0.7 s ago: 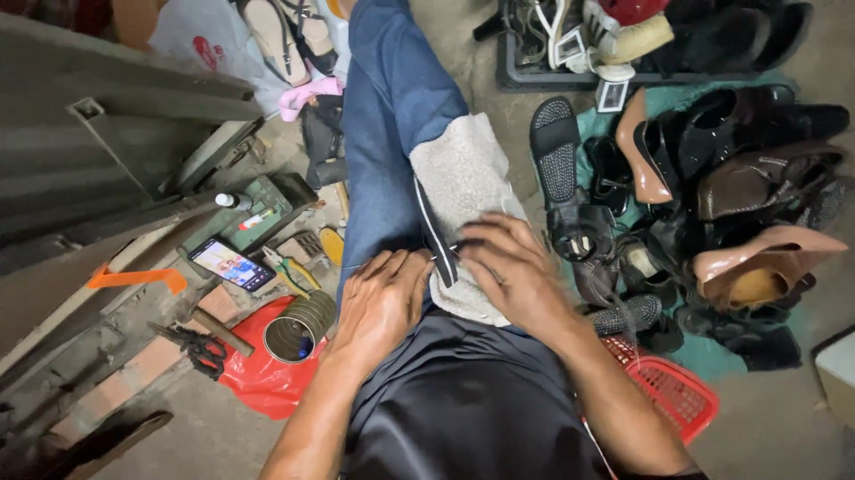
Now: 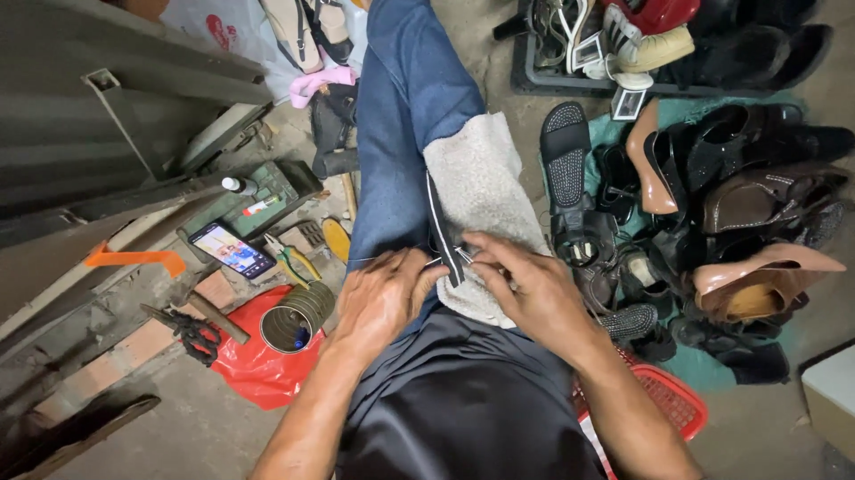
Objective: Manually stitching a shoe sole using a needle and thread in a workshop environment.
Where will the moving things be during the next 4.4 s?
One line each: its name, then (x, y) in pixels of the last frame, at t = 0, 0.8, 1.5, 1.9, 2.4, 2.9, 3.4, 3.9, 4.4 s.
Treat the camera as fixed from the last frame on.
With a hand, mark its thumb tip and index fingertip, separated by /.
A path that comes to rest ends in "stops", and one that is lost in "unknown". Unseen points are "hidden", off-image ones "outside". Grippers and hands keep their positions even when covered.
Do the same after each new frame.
wooden-handled stitching awl: (433, 263) (376, 289) (433, 264) (439, 261) (438, 296) (422, 280) (433, 285) (444, 289) (456, 293)
white thread: (462, 253) (417, 250) (456, 250) (457, 246) (452, 264) (455, 252) (380, 277) (416, 257) (394, 251)
left hand: (443, 273)/(420, 276) (411, 276)/(404, 283) (446, 259)/(429, 279) (440, 254)/(445, 251) (449, 279)/(435, 299) (440, 276)/(436, 275) (223, 339)/(233, 353) (401, 277)/(396, 247) (453, 276)/(465, 276)
right hand: (481, 264)/(472, 236) (473, 289)/(478, 241) (479, 262)/(483, 241) (473, 271)/(486, 237) (474, 262)/(497, 282) (469, 266)/(492, 271) (586, 229)/(590, 233) (471, 268)/(473, 233) (532, 254)/(533, 236)

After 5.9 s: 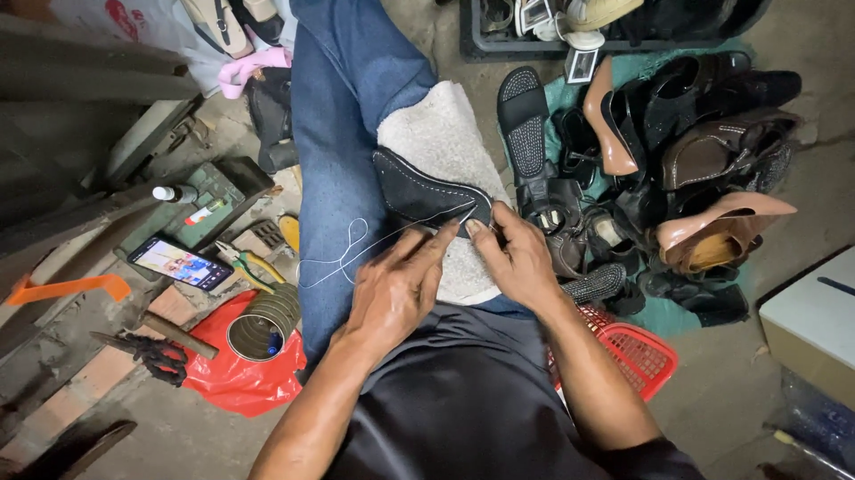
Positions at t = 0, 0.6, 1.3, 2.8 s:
black shoe with white-edged sole: (430, 195) (424, 200) (412, 210) (419, 197)
wooden-handled stitching awl: (436, 232) hidden hidden (381, 261)
white thread: (363, 244) (363, 238) (352, 238) (353, 229)
left hand: (436, 254)/(460, 229) (415, 261)/(446, 242) (408, 267)/(430, 248) (179, 260)/(151, 254)
right hand: (470, 228)/(487, 242) (454, 241)/(477, 247) (430, 253)/(459, 261) (432, 246)/(461, 254)

